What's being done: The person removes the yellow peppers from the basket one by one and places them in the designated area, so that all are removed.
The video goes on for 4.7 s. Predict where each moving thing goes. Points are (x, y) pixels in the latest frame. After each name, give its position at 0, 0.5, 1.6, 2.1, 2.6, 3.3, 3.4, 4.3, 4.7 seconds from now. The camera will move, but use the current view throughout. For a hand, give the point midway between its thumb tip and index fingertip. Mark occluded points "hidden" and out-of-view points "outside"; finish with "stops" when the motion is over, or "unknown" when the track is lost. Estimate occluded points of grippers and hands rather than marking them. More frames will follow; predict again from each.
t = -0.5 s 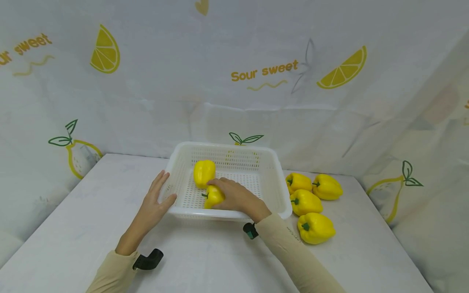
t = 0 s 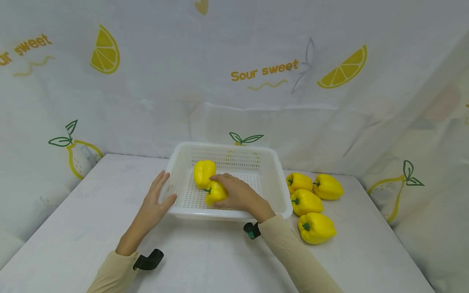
yellow bell pepper: (218, 194) (224, 191) (246, 185) (257, 183) (272, 177) (294, 182) (297, 182) (317, 185) (326, 187)
right hand: (216, 194) (223, 191) (245, 185) (257, 182) (273, 175) (297, 180) (299, 181) (323, 184) (331, 186)

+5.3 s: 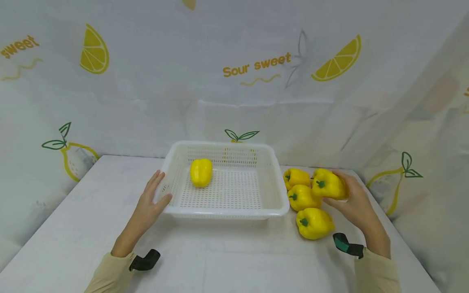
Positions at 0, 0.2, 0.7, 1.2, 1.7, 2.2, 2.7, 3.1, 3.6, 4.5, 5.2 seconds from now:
yellow bell pepper: (329, 186) (331, 187) (336, 191) (337, 195) (336, 198) stops
right hand: (335, 185) (339, 185) (342, 190) (343, 194) (343, 198) (341, 199) (339, 194) (339, 193) (340, 192) (335, 185) (329, 183)

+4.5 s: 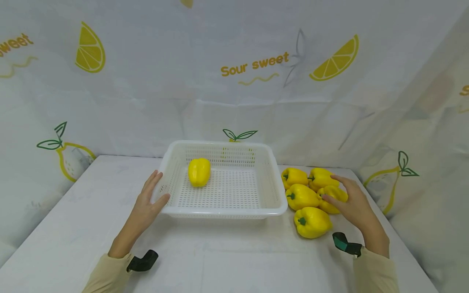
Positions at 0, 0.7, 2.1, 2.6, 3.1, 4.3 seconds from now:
right hand: (333, 185) (326, 182) (274, 166) (260, 163) (247, 156) (223, 154)

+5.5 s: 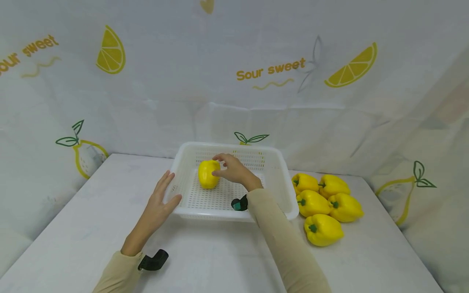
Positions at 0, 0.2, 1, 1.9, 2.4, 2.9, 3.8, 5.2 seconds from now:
yellow bell pepper: (210, 174) (210, 174) (208, 176) (210, 179) (213, 178) (217, 177) (216, 176) (223, 168)
right hand: (217, 167) (217, 168) (217, 173) (217, 177) (217, 178) (217, 172) (218, 175) (225, 167)

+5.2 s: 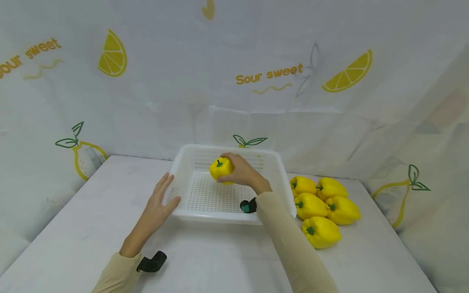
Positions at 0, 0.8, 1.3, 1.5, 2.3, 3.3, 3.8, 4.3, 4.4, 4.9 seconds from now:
yellow bell pepper: (222, 170) (233, 168) (242, 169) (244, 169) (262, 175) (284, 188) (295, 194) (306, 200) (309, 201) (329, 205)
right hand: (224, 169) (235, 168) (244, 169) (247, 169) (265, 175) (288, 187) (299, 195) (311, 201) (313, 201) (333, 204)

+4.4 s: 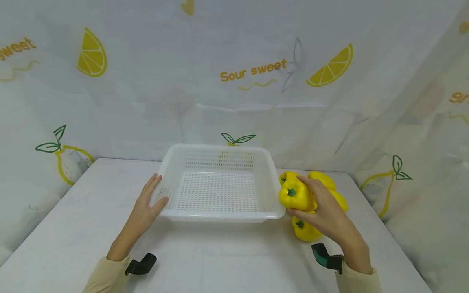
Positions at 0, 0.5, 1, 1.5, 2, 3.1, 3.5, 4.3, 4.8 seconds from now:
yellow bell pepper: (296, 195) (316, 199) (328, 202) (337, 206) (342, 214) (342, 223) stops
right hand: (300, 196) (320, 198) (331, 202) (341, 205) (346, 212) (347, 223) (345, 223) (347, 220) (346, 219)

